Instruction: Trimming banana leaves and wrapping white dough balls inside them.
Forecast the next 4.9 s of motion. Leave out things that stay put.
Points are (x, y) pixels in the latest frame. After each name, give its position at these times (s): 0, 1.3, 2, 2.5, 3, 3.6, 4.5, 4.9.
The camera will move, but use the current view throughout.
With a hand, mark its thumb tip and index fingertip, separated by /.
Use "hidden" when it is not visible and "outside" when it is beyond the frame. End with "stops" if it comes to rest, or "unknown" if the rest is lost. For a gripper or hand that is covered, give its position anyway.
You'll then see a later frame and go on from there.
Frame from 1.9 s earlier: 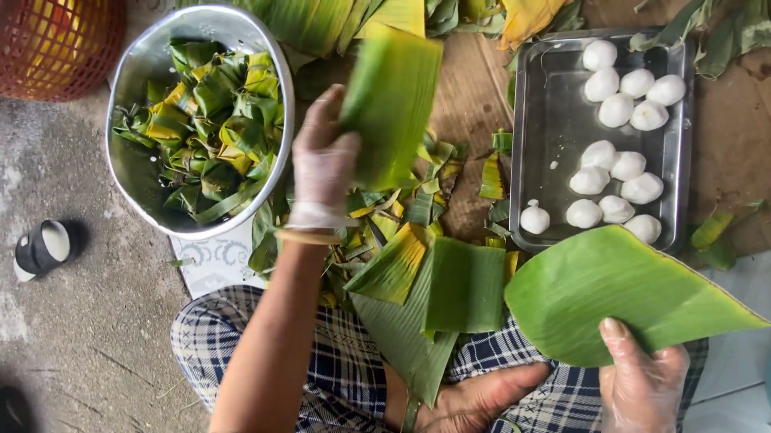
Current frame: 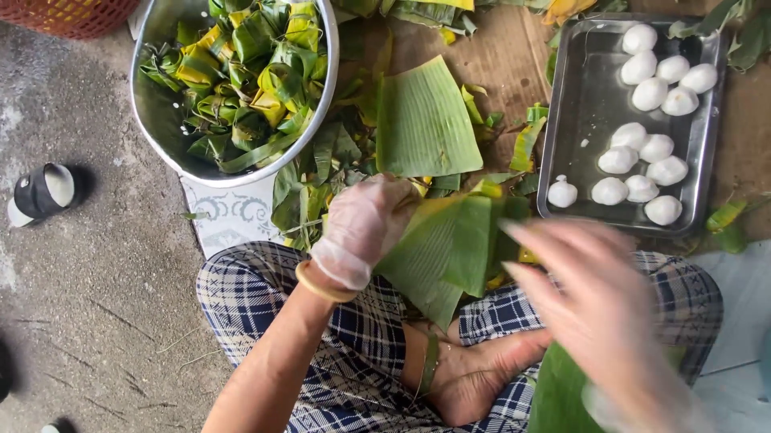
large green banana leaf: (566, 395) (566, 395) (566, 395) (611, 414) (592, 302) (567, 301) (517, 273) (534, 261)
bunch of folded banana leaf pieces: (440, 247) (441, 122) stops
left hand: (414, 202)/(415, 207) (419, 82)/(423, 64) (439, 123)/(461, 109) (609, 380)/(610, 366) (531, 301)/(526, 292) (520, 286)/(511, 289) (509, 284)/(511, 248) (403, 252)/(405, 272)
right hand: (530, 278)/(526, 237) (514, 161)/(514, 122) (595, 193)/(592, 141) (636, 432)/(663, 385) (642, 327)/(645, 305) (631, 301)/(638, 291) (566, 269)/(586, 213) (561, 271)/(565, 251)

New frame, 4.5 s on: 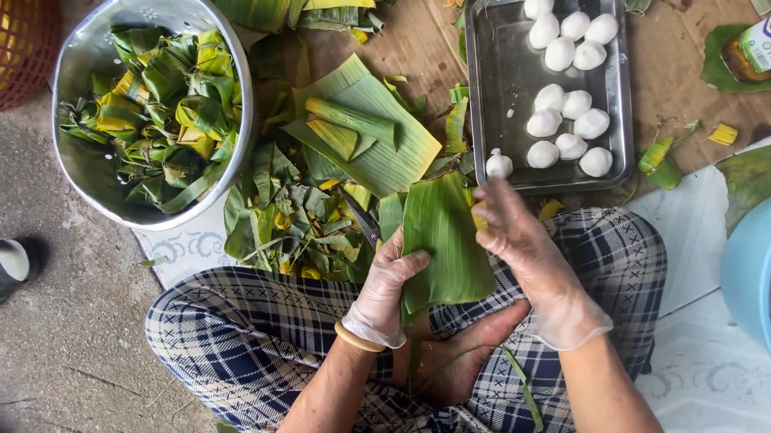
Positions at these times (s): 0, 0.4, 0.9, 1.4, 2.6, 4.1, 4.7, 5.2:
large green banana leaf: (446, 244) (461, 230) (440, 215) (392, 149) (427, 174) (442, 183) (432, 194) (435, 198)
white dough ball: (499, 166) (499, 166) (499, 166) (508, 161) (520, 117) (530, 98) stops
left hand: (431, 257)/(428, 223) (319, 253)/(325, 270) (424, 225)/(424, 213) (390, 170)/(384, 154) (430, 187)/(428, 165) (424, 198)/(433, 177) (418, 211)/(420, 189) (420, 212)/(424, 190)
right hand: (468, 231)/(485, 175) (480, 233)/(481, 214) (463, 216)/(465, 199) (506, 161)/(501, 143) (521, 123)/(514, 104) (544, 120)/(540, 77) outside outside

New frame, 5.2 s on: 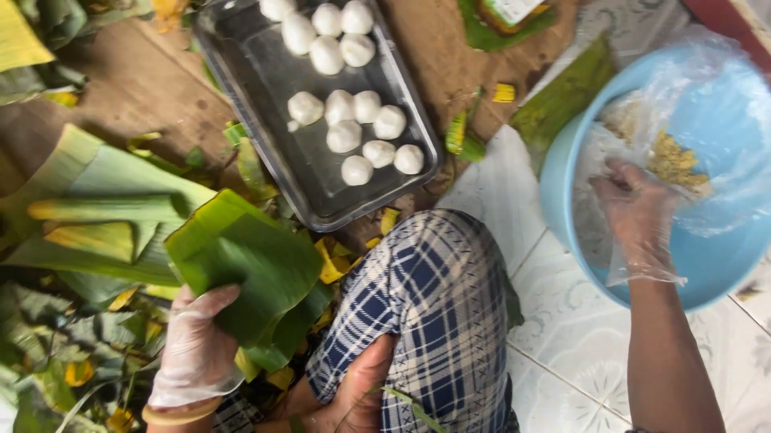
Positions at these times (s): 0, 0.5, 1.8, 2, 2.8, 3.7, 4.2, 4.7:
large green banana leaf: (247, 265) (248, 260) (237, 262) (238, 261) (236, 260) (234, 263) (233, 260) (218, 249)
white dough ball: (305, 108) (305, 108) (302, 112) (299, 103) (278, 123) (284, 118) (283, 126) (282, 138)
left hand: (230, 298)/(224, 268) (238, 292)/(235, 263) (231, 301)/(228, 259) (231, 301)/(230, 260) (229, 298)/(227, 255) (227, 300)/(223, 253) (223, 296)/(220, 254) (203, 285)/(192, 241)
right hand: (597, 187)/(600, 170) (459, 135)/(459, 117) (297, 122)/(281, 98) (298, 119)/(279, 90) (285, 125)/(256, 112) (291, 139)/(264, 98) (287, 149)/(262, 105) (278, 146)/(257, 126)

